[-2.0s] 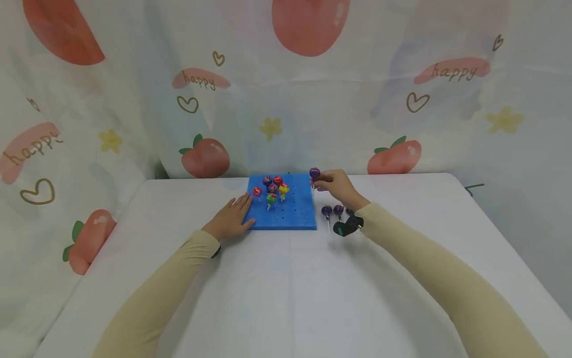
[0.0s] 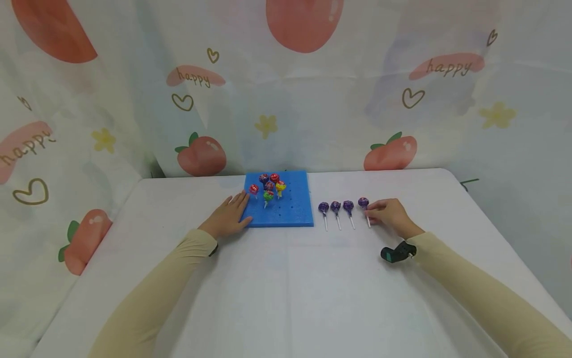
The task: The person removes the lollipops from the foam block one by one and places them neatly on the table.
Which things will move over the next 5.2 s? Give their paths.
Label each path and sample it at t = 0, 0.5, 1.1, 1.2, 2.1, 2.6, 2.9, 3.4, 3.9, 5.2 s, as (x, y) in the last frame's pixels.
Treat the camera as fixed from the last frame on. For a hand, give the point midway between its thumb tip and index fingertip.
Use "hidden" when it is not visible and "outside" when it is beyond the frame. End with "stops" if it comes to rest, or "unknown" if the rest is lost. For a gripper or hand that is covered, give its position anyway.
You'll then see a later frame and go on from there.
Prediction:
right hand: (375, 212) (373, 214) (372, 214) (372, 214) (373, 213) (372, 198) (351, 188) (311, 185) (295, 191) (289, 192)

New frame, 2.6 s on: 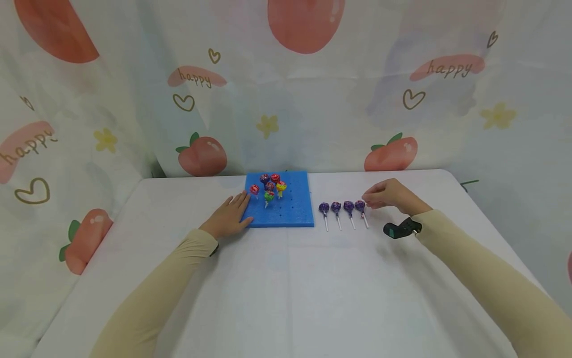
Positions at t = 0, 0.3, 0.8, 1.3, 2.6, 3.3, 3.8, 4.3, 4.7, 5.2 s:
yellow lollipop: (281, 188) (281, 188) (281, 188) (281, 188) (281, 187) (283, 182) (289, 178) (299, 177) (313, 176) (337, 174)
right hand: (372, 198) (351, 188) (311, 185) (296, 192) (290, 192) (292, 186) (298, 183) (308, 183) (321, 183) (344, 183)

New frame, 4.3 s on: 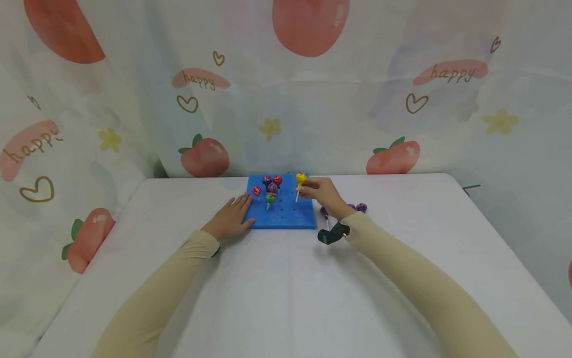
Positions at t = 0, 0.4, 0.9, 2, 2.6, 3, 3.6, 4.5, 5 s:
yellow lollipop: (301, 179) (315, 178) (339, 177) (377, 190) (383, 199) (383, 203) (380, 206) (375, 209) (374, 209)
right hand: (310, 186) (323, 185) (346, 185) (385, 199) (391, 206) (391, 210) (389, 214) (386, 217) (386, 218)

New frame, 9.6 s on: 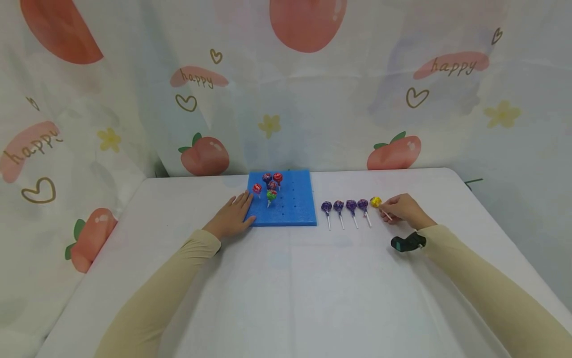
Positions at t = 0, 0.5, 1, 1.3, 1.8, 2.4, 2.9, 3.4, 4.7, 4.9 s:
right hand: (389, 209) (391, 209) (387, 209) (388, 209) (388, 210) (389, 210) (387, 195) (333, 186) (279, 201) (279, 202)

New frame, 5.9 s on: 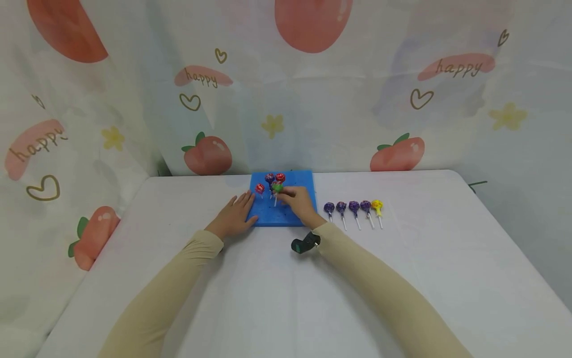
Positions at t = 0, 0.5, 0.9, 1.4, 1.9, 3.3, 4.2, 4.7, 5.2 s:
green lollipop: (278, 189) (290, 190) (313, 190) (331, 212) (336, 235) (334, 240) (334, 240) hidden hidden
right hand: (286, 193) (302, 197) (325, 198) (343, 221) (349, 243) (351, 247) (307, 189) (288, 191) (284, 192)

